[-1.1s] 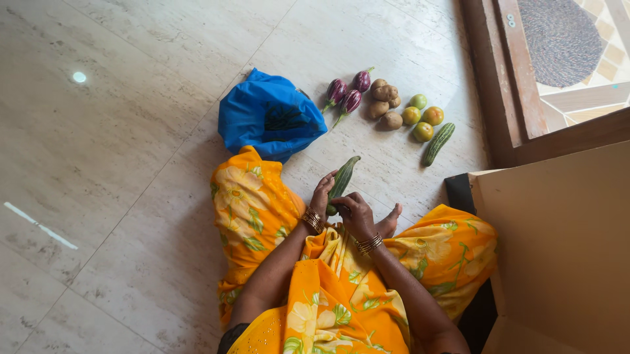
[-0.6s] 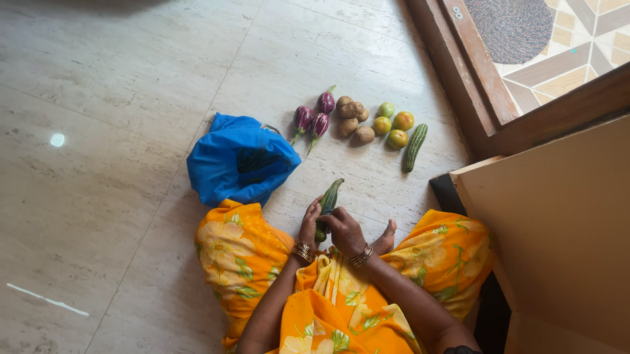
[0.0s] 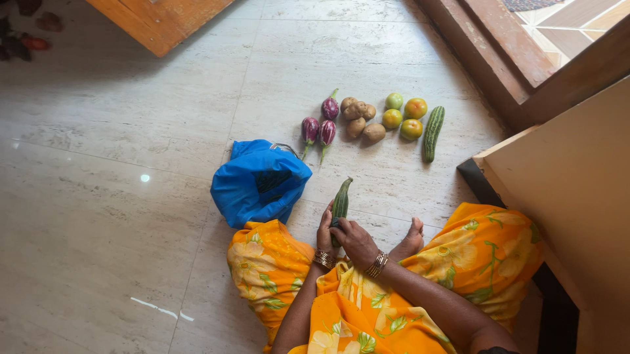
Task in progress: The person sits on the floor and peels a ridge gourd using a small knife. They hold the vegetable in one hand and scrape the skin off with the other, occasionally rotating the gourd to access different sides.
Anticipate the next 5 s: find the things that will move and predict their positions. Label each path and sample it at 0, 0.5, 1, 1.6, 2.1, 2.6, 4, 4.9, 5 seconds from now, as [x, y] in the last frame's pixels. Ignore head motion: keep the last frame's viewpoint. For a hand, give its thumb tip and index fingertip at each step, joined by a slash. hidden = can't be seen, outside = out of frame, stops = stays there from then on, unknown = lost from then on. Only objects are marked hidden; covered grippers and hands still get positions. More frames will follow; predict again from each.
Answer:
dark green ridge gourd: [340, 208] [342, 217] [348, 219] [345, 218] stops
left hand: [327, 210]/[335, 199] [331, 213]/[338, 203] [339, 214]/[347, 205] [333, 213]/[344, 205] stops
right hand: [345, 237]/[334, 226] [355, 204]/[345, 197] [361, 201]/[356, 195] [360, 205]/[351, 198] [361, 206]/[356, 199] [351, 214]/[346, 209] [357, 214]/[348, 208] [358, 215]/[347, 208] [349, 222]/[339, 219]

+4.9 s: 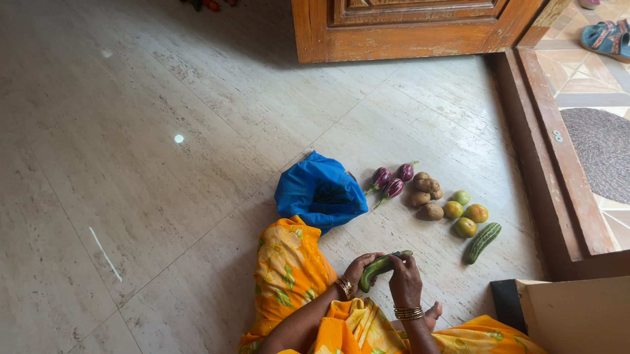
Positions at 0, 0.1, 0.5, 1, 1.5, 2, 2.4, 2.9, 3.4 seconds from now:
left hand: [373, 254]/[385, 254] [371, 253]/[383, 253] [372, 250]/[380, 251] [357, 247]/[374, 249] [367, 251]/[380, 254] [366, 252]/[377, 254] [371, 256]/[381, 256] stops
right hand: [396, 269]/[390, 257] [385, 270]/[378, 262] [405, 259]/[399, 252] [370, 280]/[366, 266] [390, 265]/[387, 256] [392, 264]/[386, 254] [401, 265]/[397, 255] [402, 265]/[397, 254] [395, 266]/[392, 256]

